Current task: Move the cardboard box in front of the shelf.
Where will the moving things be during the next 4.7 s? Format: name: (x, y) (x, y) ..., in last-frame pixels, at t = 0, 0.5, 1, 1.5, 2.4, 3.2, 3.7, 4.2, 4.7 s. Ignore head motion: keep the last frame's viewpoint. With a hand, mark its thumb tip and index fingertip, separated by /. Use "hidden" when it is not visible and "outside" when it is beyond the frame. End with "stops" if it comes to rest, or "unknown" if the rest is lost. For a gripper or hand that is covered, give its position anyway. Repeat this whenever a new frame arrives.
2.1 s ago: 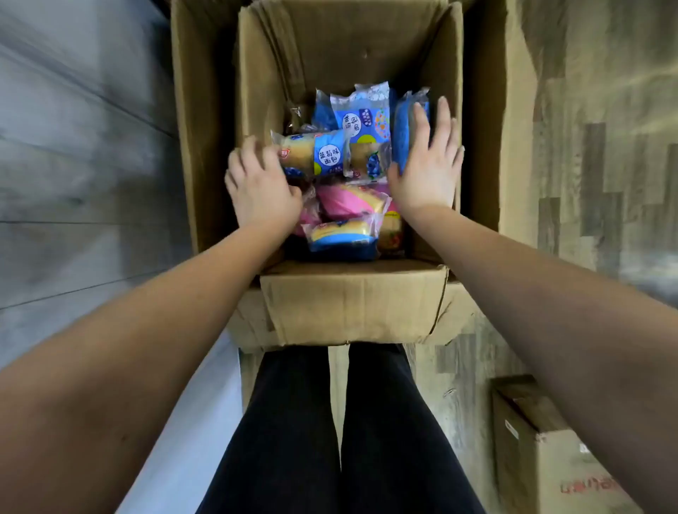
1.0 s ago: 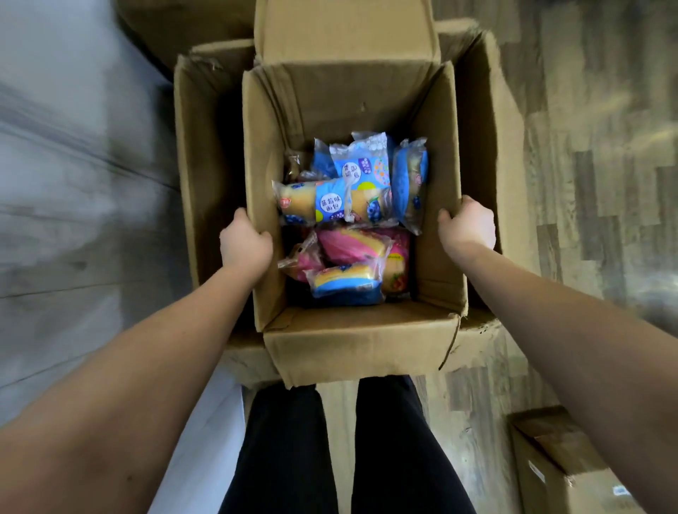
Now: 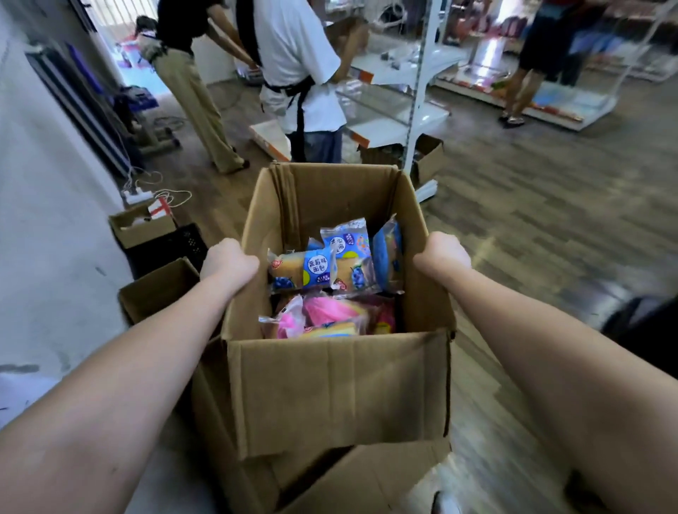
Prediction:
open cardboard box: (339, 297) (538, 341) outside outside outside outside outside outside outside
blue-wrapped bread pack: (301, 269) (487, 296) outside outside outside outside outside outside outside
blue-wrapped bread pack: (350, 255) (551, 301) outside outside outside outside outside outside outside
left hand: (246, 259)/(242, 257) (440, 273)/(433, 269) outside outside outside outside outside outside outside
right hand: (420, 256)/(425, 252) (660, 340)/(663, 337) outside outside outside outside outside outside outside

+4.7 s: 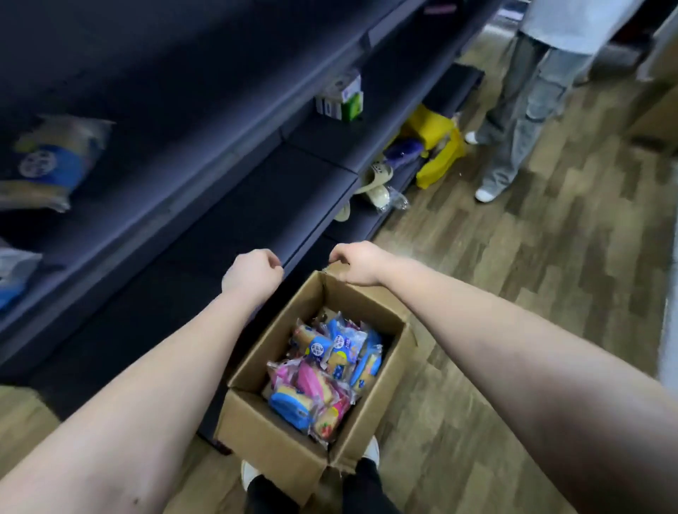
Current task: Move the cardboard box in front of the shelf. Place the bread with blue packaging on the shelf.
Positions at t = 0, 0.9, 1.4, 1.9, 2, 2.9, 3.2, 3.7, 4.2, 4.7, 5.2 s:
blue-wrapped bread pack: (13, 273) (13, 273) (13, 273) (13, 273) (13, 273) outside (5, 277) outside outside outside outside
left hand: (272, 266)/(280, 264) outside outside outside outside outside outside outside outside outside outside
right hand: (337, 274)/(331, 258) (82, 361)/(50, 315) outside (86, 187)/(46, 166) (63, 196)/(26, 173) outside outside outside outside outside outside

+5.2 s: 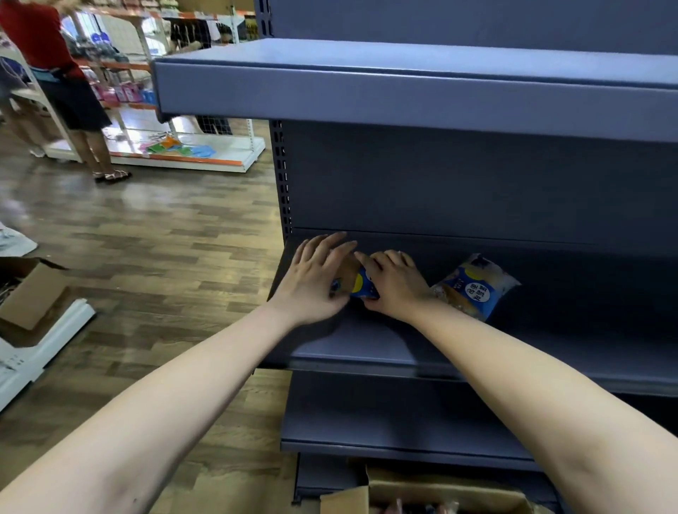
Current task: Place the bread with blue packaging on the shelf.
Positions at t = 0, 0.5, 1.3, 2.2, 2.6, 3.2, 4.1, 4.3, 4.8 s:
blue-wrapped bread pack: (347, 278) (411, 282) (470, 284) (342, 265) (320, 263) (332, 290) (330, 288) (326, 288) (339, 257)
blue-wrapped bread pack: (476, 289) (476, 289) (587, 338) (403, 273) (385, 260) (327, 228) (316, 231) (318, 225) (318, 225)
left hand: (344, 290)/(351, 240) (452, 236)/(446, 205) (496, 308)/(475, 268) (329, 281)/(343, 234) (321, 277)/(319, 236) (329, 302)/(337, 262) (328, 302)/(335, 260) (328, 299)/(332, 245) (350, 246)/(316, 260)
right hand: (360, 295)/(357, 245) (432, 298)/(430, 247) (607, 382)/(622, 326) (413, 297)/(417, 247) (393, 282)/(399, 236) (342, 245)/(337, 207) (348, 228)/(346, 211) (360, 240)/(359, 224) (344, 315)/(357, 244)

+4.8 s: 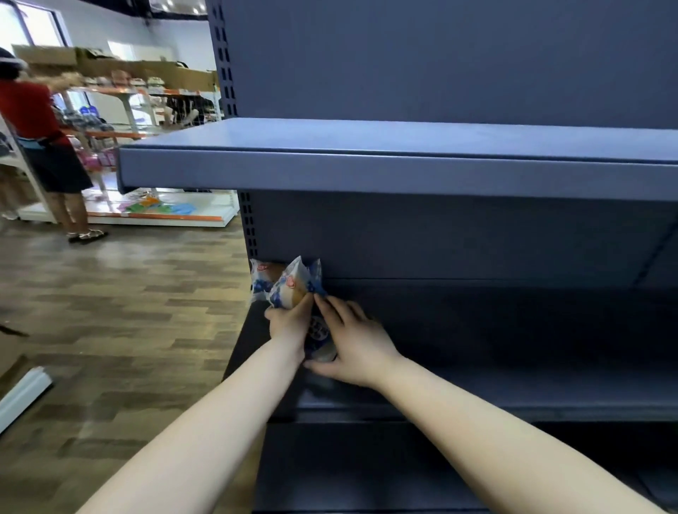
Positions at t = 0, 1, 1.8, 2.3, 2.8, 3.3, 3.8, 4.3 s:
blue-wrapped bread pack: (302, 304) (285, 330) (280, 299) stops
left hand: (312, 292)/(282, 308) (266, 303)/(263, 320) (257, 331)/(231, 318) (262, 333)/(232, 315) (261, 339)/(236, 319) (410, 379)/(396, 363) (526, 497)/(517, 478) outside
right hand: (306, 361)/(316, 290) (308, 363)/(302, 304) (282, 320)/(273, 280) (266, 318)/(270, 279) (299, 329)/(301, 297) (445, 368)/(448, 341) (582, 483)/(576, 452) outside

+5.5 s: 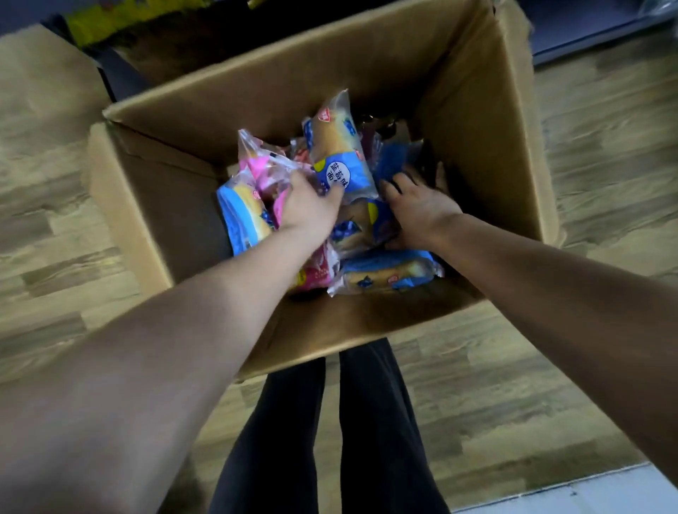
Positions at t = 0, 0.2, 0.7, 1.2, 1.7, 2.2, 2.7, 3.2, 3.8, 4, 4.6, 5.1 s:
blue-wrapped bread pack: (339, 150) (341, 145) (341, 166) outside hidden hidden hidden hidden hidden hidden hidden hidden
blue-wrapped bread pack: (366, 224) (369, 220) (390, 209) hidden hidden hidden hidden hidden hidden hidden hidden hidden
left hand: (338, 179)/(308, 174) (359, 143)/(310, 154) (357, 175)/(305, 142) (215, 43)/outside unknown
right hand: (382, 242)/(382, 175) (373, 243)/(380, 192) (379, 239)/(404, 193) (479, 23)/outside unknown

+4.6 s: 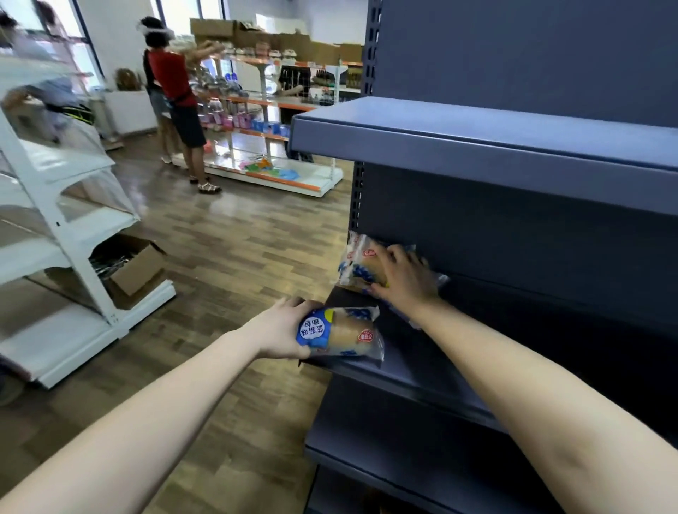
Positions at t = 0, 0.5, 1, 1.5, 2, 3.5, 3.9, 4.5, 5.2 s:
blue-wrapped bread pack: (339, 332) (346, 328) (373, 335) (451, 290) (540, 294) (368, 315) (369, 310) (374, 310) (378, 318)
blue-wrapped bread pack: (381, 271) (369, 290) (372, 288) stops
left hand: (326, 354)/(322, 305) (333, 346)/(334, 303) (347, 346)/(367, 302) (427, 314)/(416, 265) (504, 369)/(495, 293) (350, 328)/(343, 281) (330, 321)/(331, 290) (339, 323)/(333, 287) (451, 451)/(462, 433)
right hand: (371, 283)/(375, 239) (364, 292)/(355, 263) (399, 285)/(402, 268) (499, 324)/(517, 295) (506, 303)/(551, 285) (377, 336)/(377, 286) (372, 335)/(380, 285) (374, 332)/(385, 285) (515, 473)/(520, 426)

